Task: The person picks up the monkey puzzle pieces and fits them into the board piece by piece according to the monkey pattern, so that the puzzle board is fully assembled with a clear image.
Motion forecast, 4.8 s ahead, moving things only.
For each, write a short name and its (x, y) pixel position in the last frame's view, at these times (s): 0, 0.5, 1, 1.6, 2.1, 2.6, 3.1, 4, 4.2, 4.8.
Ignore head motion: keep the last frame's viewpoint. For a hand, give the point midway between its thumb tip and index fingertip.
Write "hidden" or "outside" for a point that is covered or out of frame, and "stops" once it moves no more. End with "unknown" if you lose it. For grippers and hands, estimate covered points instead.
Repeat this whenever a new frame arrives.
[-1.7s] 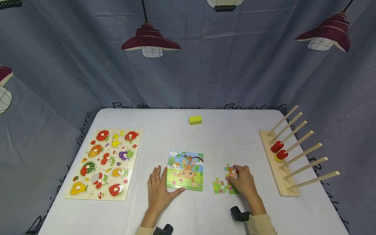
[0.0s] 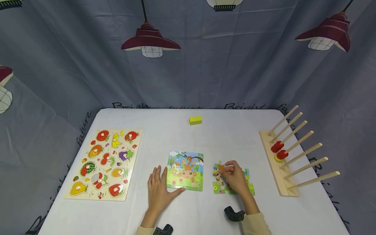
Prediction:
jigsaw piece with monkey face: (219, 172) (199, 168) (187, 168) (186, 168) stops
right hand: (225, 169) (205, 164) (192, 165) (191, 167) (192, 166) (188, 172) (184, 181) (188, 178) (197, 174) (236, 166)

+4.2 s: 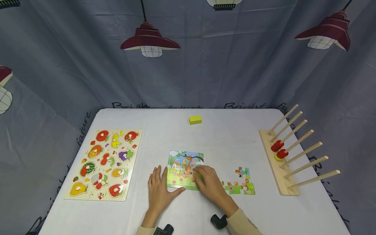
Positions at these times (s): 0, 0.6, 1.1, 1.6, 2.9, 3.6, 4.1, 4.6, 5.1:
blue-green jigsaw edge piece with monkey ear: (244, 174) (244, 174) (244, 174) (245, 172) (241, 173) (210, 171) (198, 169) stops
right hand: (197, 174) (237, 166) (251, 169) (249, 173) (249, 169) (217, 169) (206, 167) stops

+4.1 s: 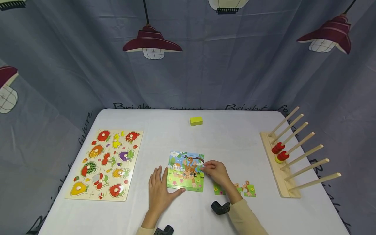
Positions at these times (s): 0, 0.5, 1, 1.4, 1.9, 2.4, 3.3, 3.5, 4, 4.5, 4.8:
right hand: (206, 168) (203, 169) (203, 169) (203, 169) (201, 169) (188, 179) (183, 182) (183, 182) (201, 178) (222, 179) (225, 181)

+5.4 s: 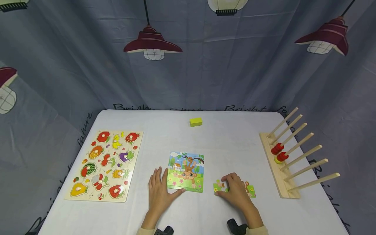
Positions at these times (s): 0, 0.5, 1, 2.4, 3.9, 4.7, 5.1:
green jigsaw corner piece with flowers: (219, 187) (219, 187) (219, 187) (196, 183) (174, 179) stops
right hand: (222, 188) (222, 189) (222, 187) (203, 178) (179, 176) (175, 187) (176, 191)

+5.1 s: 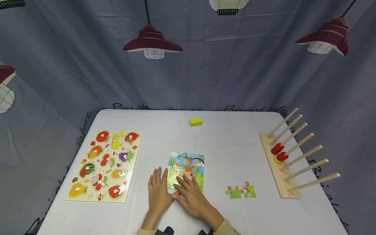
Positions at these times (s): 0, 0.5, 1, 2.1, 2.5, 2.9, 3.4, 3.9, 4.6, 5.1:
green jigsaw edge piece with pink flower: (235, 193) (235, 193) (235, 193) (235, 193) (231, 193) (220, 190) (195, 186) (185, 181) stops
right hand: (176, 191) (194, 186) (233, 185) (241, 195) (242, 193) (229, 189) (204, 184) (193, 181) (191, 182) (189, 185)

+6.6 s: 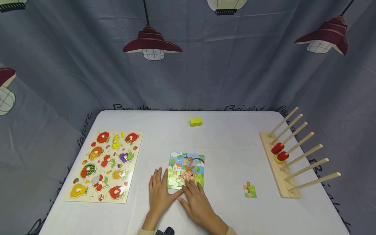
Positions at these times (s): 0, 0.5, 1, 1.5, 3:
right hand: (183, 194) (189, 190) (228, 180) (259, 182) (253, 193)

